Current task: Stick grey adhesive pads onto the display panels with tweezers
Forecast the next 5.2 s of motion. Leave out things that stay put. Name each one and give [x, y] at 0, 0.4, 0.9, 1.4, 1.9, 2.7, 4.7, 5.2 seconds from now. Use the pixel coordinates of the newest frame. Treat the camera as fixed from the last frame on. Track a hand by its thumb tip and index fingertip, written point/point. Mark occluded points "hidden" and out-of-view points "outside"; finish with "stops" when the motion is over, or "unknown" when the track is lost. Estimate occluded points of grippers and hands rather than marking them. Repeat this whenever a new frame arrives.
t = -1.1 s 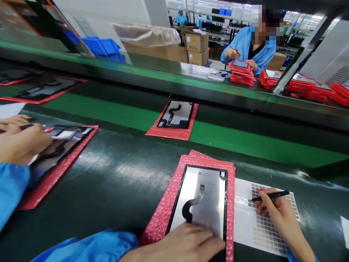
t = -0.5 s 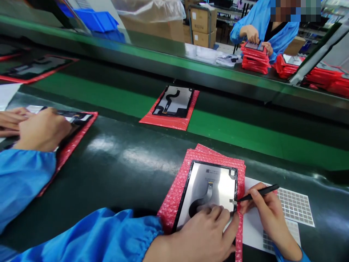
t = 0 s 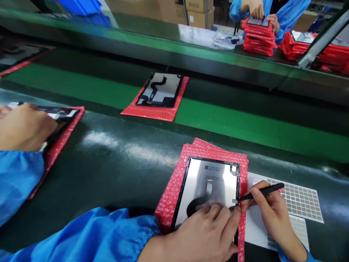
black tweezers: [262, 192] [261, 192] [261, 192] [304, 209] [304, 238] [310, 230] [217, 175] [260, 191]
left hand: [235, 249]/[238, 208] [234, 249]/[238, 207] [233, 248]/[236, 205] [228, 243]/[233, 203] [230, 241]/[233, 201] [233, 240]/[234, 214] [206, 228]/[211, 208] [172, 190]/[168, 196]
right hand: [251, 187]/[247, 197] [250, 188]/[247, 196] [251, 188]/[246, 199] [291, 203]/[283, 207] [288, 232]/[284, 232] [301, 222]/[294, 229] [207, 171]/[207, 179] unknown

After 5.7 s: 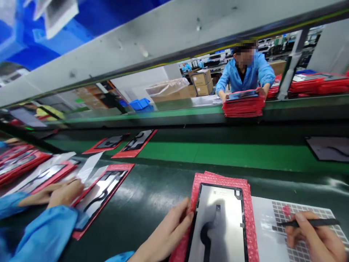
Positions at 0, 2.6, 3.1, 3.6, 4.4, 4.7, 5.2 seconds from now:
black tweezers: [308, 223] hidden [307, 218] [300, 219] [300, 216] [263, 210] [260, 209]
display panel with flex cable: [219, 229] [180, 146] stops
display panel with flex cable: [329, 148] [244, 148] [200, 243] [213, 236] [213, 229] stops
red bubble-wrap bag: [219, 226] [180, 147] stops
grey adhesive pad: [274, 228] hidden [277, 225] [277, 226] [273, 227] [240, 220] [238, 220]
left hand: [195, 209]/[189, 220] [224, 141]/[223, 145] [216, 176]/[201, 180] [219, 180]/[220, 185] [221, 199]/[224, 199] outside/[242, 240] outside/[243, 233]

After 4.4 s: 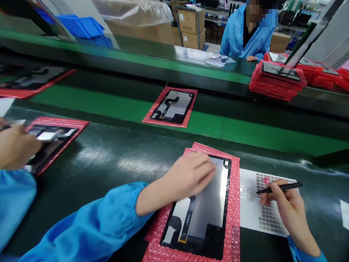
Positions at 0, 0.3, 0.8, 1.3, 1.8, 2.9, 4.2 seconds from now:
black tweezers: [279, 188] [251, 183] [247, 182] [247, 182] [264, 184] [283, 215] [258, 185]
grey adhesive pad: [254, 194] [227, 189] [225, 189] [225, 190] hidden hidden hidden
left hand: [214, 172]/[215, 172] [223, 222]/[226, 203] [221, 221]/[227, 198] [222, 221]/[226, 194] [217, 219]/[226, 192] [218, 215]/[226, 190] [213, 235]/[218, 198]
right hand: [270, 183]/[267, 190] [243, 179]/[240, 187] [238, 178]/[236, 186] [238, 179]/[236, 187] [257, 179]/[253, 187] [272, 210]/[270, 220] [252, 181]/[249, 191]

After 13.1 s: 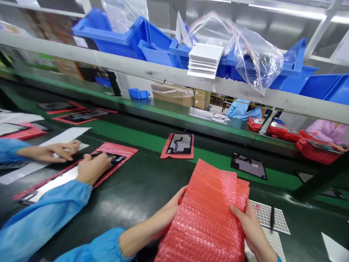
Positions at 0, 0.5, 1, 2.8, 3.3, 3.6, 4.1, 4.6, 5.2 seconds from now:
black tweezers: [272, 219] [272, 219] [272, 219] [272, 217] [278, 195] [274, 195] [268, 203] [263, 205] [269, 177]
bunch of red bubble-wrap bags: [204, 217] [210, 203] [212, 201] [210, 204] stops
left hand: [198, 204]/[199, 188] [191, 203]/[190, 181] [192, 205]/[189, 183] unknown
right hand: [230, 203]/[233, 194] [236, 199]/[242, 189] [233, 206]/[236, 195] [269, 209]/[268, 203] [274, 198]/[273, 194] [273, 197]/[269, 197] [263, 203]/[264, 208] [258, 208]/[262, 215] [266, 173]/[263, 178]

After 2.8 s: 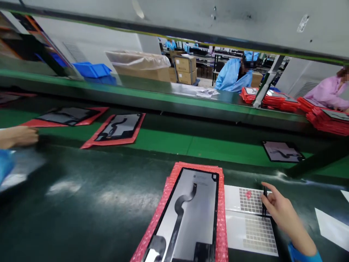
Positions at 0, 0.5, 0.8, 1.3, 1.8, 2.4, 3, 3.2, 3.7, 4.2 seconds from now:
black tweezers: [264, 202] [273, 184] [268, 183] [261, 189] [255, 193] [264, 164] [257, 189] [259, 189] [256, 182] [254, 181]
right hand: [262, 193]/[261, 184] [268, 186]/[267, 180] [267, 184]/[263, 183] [255, 189]/[256, 193] [250, 195]/[254, 200] [260, 158]/[256, 162] [256, 183]/[261, 173] [260, 182]/[254, 180] [248, 181]/[249, 184] [249, 181]/[249, 185]

